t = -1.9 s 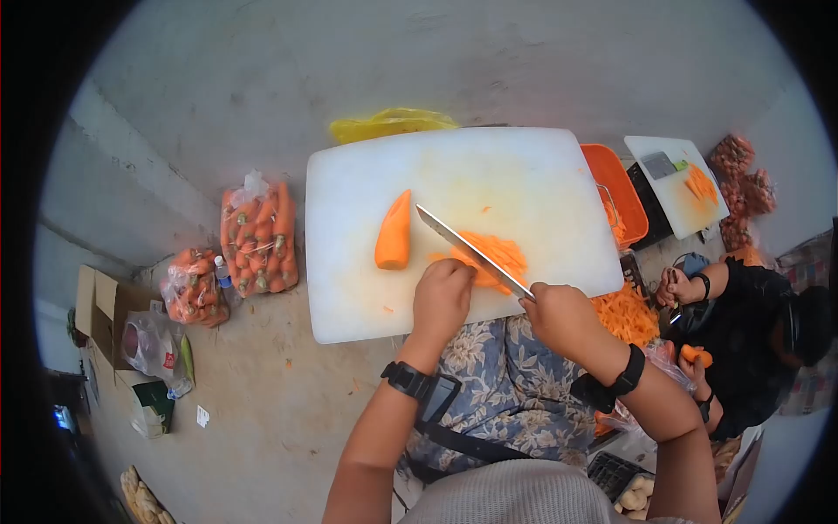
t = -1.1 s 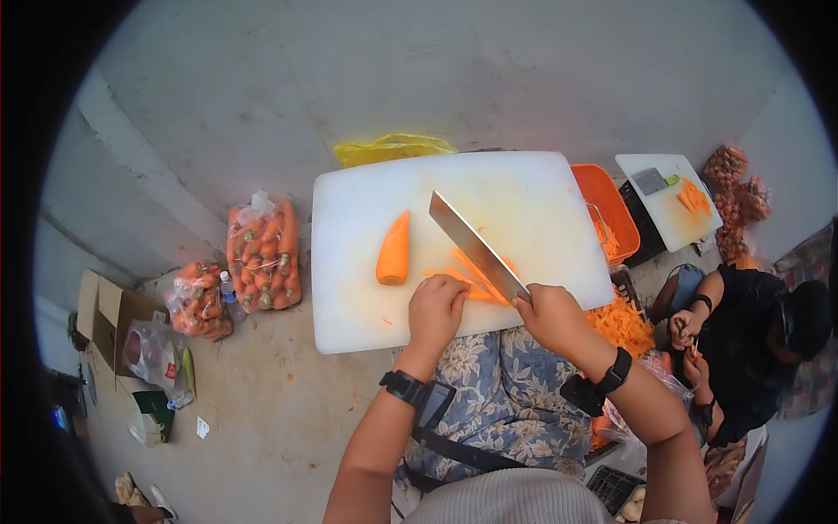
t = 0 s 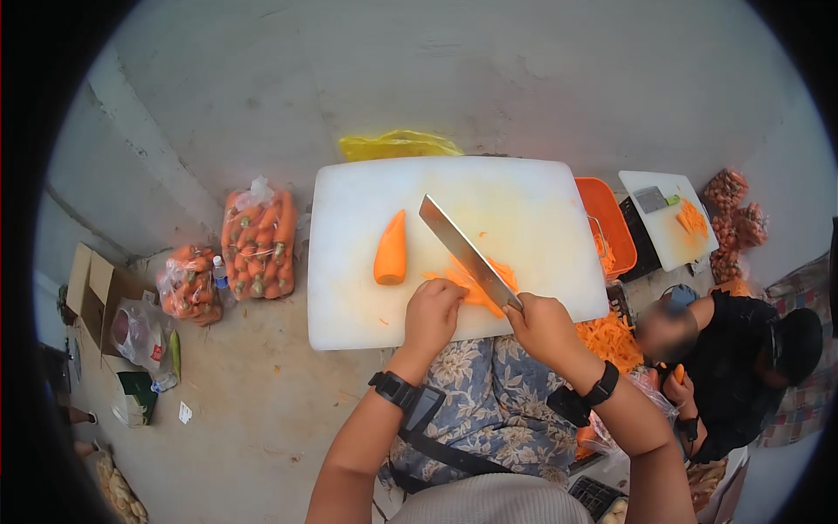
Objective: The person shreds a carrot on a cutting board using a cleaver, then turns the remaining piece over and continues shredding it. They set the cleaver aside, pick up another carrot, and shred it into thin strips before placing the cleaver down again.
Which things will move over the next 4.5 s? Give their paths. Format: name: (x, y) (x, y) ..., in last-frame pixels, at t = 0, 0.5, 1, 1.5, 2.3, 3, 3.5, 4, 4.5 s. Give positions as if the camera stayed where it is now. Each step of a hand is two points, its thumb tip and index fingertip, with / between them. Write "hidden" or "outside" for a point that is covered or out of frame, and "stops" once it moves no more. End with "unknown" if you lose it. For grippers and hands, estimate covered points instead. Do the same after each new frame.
steel cleaver: (467, 253) (460, 276) (460, 251) (458, 276) (466, 278) (461, 262) (453, 277) (474, 275) (468, 289)
left hand: (460, 300)/(463, 295) (457, 298)/(457, 294) (457, 298)/(457, 292) (455, 298)/(455, 294) (452, 298)/(456, 294) (454, 301)/(455, 296) (455, 299)/(454, 294) (444, 302)/(443, 297) (441, 303)/(435, 294)
right hand: (506, 308)/(520, 316) (509, 322)/(525, 325) (498, 306)/(513, 311) (507, 322)/(523, 324) (512, 323)/(527, 326) (501, 314)/(515, 318) (502, 330)/(516, 333) (513, 326)/(527, 330) (513, 332)/(530, 334)

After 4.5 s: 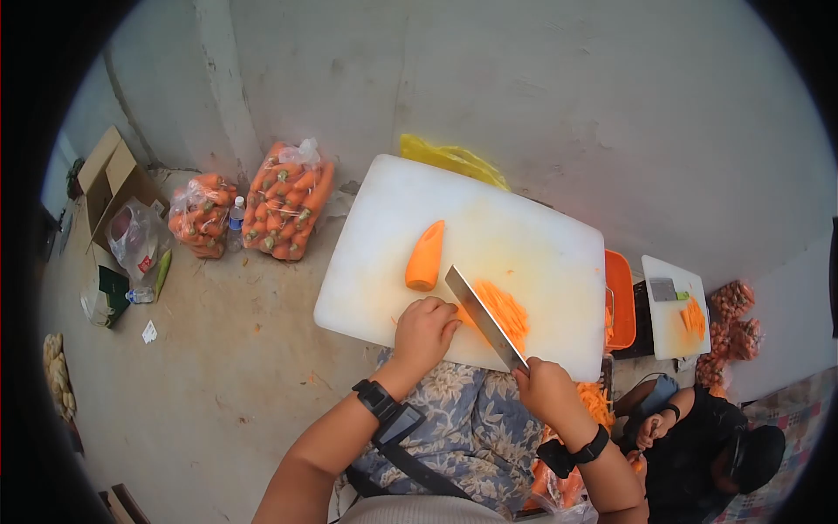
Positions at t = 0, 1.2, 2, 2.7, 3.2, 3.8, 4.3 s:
steel cleaver: (484, 318) (486, 314) (490, 310) (477, 310) (490, 329) (512, 314) (553, 296)
pile of thin carrot strips: (498, 312) (498, 312) (498, 312) (498, 312) (498, 312) (518, 312) (607, 321)
left hand: (456, 322)/(453, 312) (455, 315)/(454, 308) (457, 318)/(456, 314) (459, 316)/(456, 314) (429, 299)/(421, 281) (444, 264)/(433, 241) (445, 268)/(435, 245)
right hand: (514, 371)/(528, 377) (516, 370)/(525, 374) (520, 363)/(532, 369) (508, 365)/(519, 370) (522, 376)/(533, 381) (528, 358)/(535, 367) (558, 339)/(563, 343)

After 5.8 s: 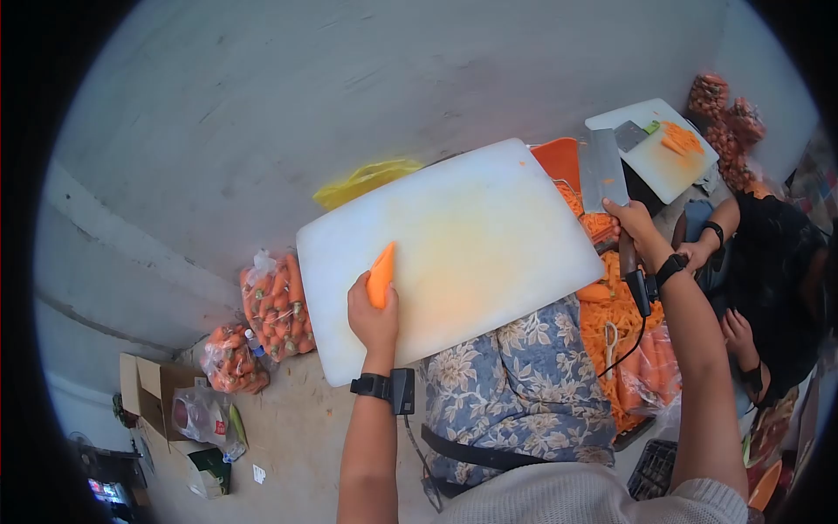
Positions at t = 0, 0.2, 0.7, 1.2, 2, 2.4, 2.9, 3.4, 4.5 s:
steel cleaver: (602, 172) (581, 189) (559, 170) (537, 152) (472, 235) (475, 222) (474, 227) (473, 236) (475, 245)
peeled carrot piece: (381, 278) (383, 281) (376, 298) (381, 296) (435, 301) (430, 278) (446, 294) (453, 313) (446, 303)
left hand: (387, 286)/(366, 272) (386, 293)/(365, 278) (381, 310)/(359, 293) (386, 310)/(364, 293) (437, 314)/(414, 299) (428, 288)/(413, 277) (439, 317)/(427, 293) (448, 332)/(435, 308) (446, 317)/(425, 292)
right hand: (603, 200)/(609, 214) (592, 215)/(597, 229) (575, 199)/(572, 200) (562, 185)/(569, 189) (528, 249)/(533, 243) (524, 241)/(535, 236) (529, 248)/(537, 243) (538, 252)/(537, 248) (540, 260)/(539, 255)

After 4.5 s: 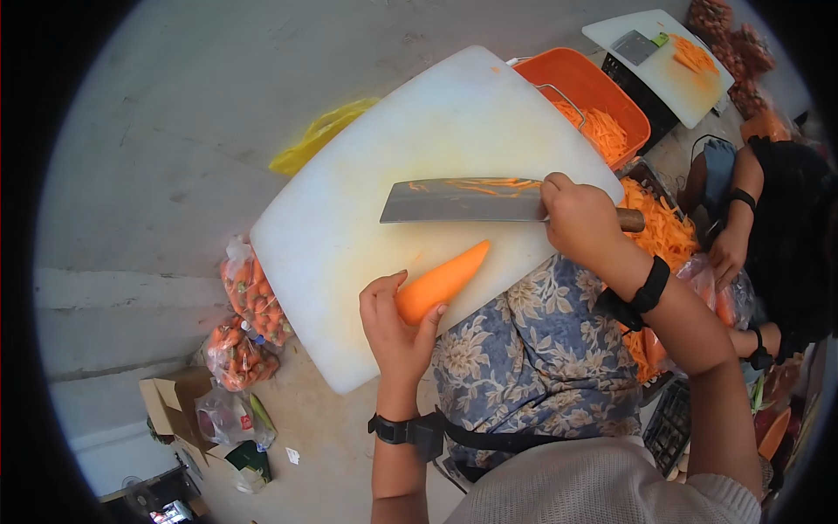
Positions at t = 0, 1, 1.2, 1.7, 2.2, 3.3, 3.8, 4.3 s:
steel cleaver: (466, 200) (465, 208) (461, 198) (490, 209) (447, 253) (489, 328) (478, 322) (457, 313)
peeled carrot piece: (439, 284) (441, 275) (442, 276) (445, 283) (434, 286) (469, 293) (472, 292) (471, 285)
left hand: (441, 305)/(410, 279) (451, 303)/(410, 274) (443, 300)/(411, 276) (443, 315)/(423, 287) (443, 308)/(443, 298) (468, 339)/(468, 318) (471, 338)/(470, 319) (475, 338)/(474, 316)
right hand: (555, 212)/(553, 206) (556, 212)/(552, 204) (551, 213)/(555, 202) (572, 240)/(560, 213) (552, 270)/(524, 241) (595, 301)/(547, 263) (588, 290)/(544, 256) (564, 282)/(534, 259)

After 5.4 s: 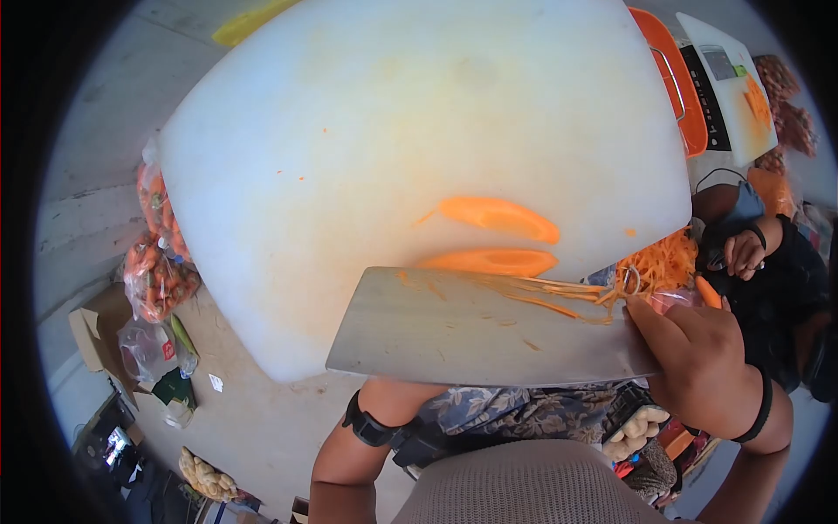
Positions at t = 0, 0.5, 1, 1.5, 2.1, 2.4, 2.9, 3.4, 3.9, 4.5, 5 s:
steel cleaver: (487, 327) (480, 343) (452, 327) (422, 271) (472, 331) (476, 338) (434, 314) (423, 304) (477, 339) (466, 337) (416, 282)
left hand: (478, 349)/(469, 310) (457, 364)/(451, 329) (471, 346)/(468, 314) (463, 300)/(482, 292) (459, 344)/(459, 318) (441, 364)/(438, 338) (486, 343)/(485, 312) (484, 336)/(495, 321) (442, 366)/(446, 348) (441, 361)/(447, 344) (472, 308)/(497, 302)
right hand: (664, 365)/(638, 304) (652, 335)/(625, 282) (621, 314)/(607, 280) (570, 291)/(575, 282) (645, 347)/(631, 301) (648, 339)/(628, 292) (600, 312)/(598, 295) (609, 335)/(590, 293) (661, 371)/(635, 301) (645, 353)/(624, 301) (570, 291)/(576, 282)

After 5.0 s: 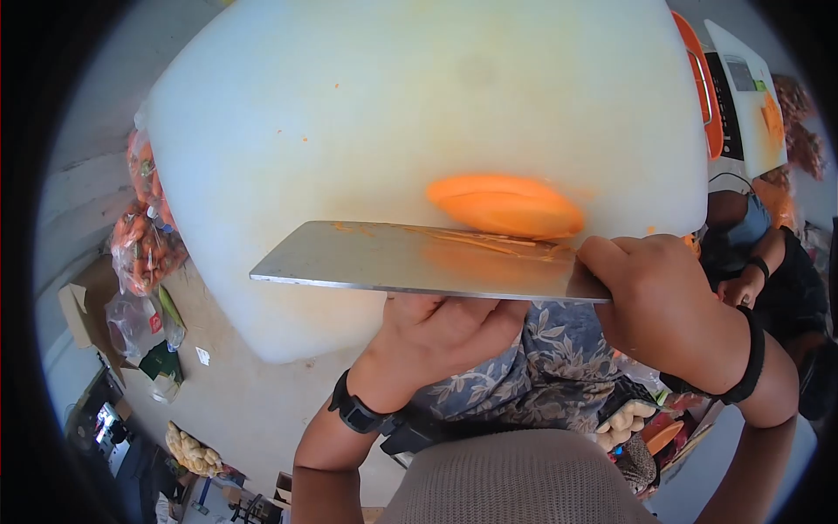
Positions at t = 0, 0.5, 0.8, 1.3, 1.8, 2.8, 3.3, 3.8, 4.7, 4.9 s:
steel cleaver: (432, 262) (469, 314) (486, 325) (473, 329) (441, 259) (520, 254) (466, 312) (485, 316) (455, 297) (451, 284)
peeled carrot piece: (500, 254) (497, 249) (494, 253) (500, 261) (499, 234) (475, 270) (492, 254) stops
left hand: (491, 294)/(522, 290) (481, 319)/(486, 299) (469, 331)/(474, 314) (455, 341)/(462, 325) (489, 289)/(502, 285) (491, 290)/(501, 293) (471, 319)/(483, 311) (473, 338)/(476, 306) (470, 324)/(486, 308) (468, 307)/(486, 293)
right hand: (595, 284)/(604, 275) (649, 357)/(652, 335) (658, 352)/(654, 313) (647, 335)/(647, 315) (594, 297)/(598, 289) (636, 302)/(639, 295) (641, 363)/(640, 345) (656, 371)/(642, 318) (635, 368)/(624, 323) (626, 344)/(624, 327)

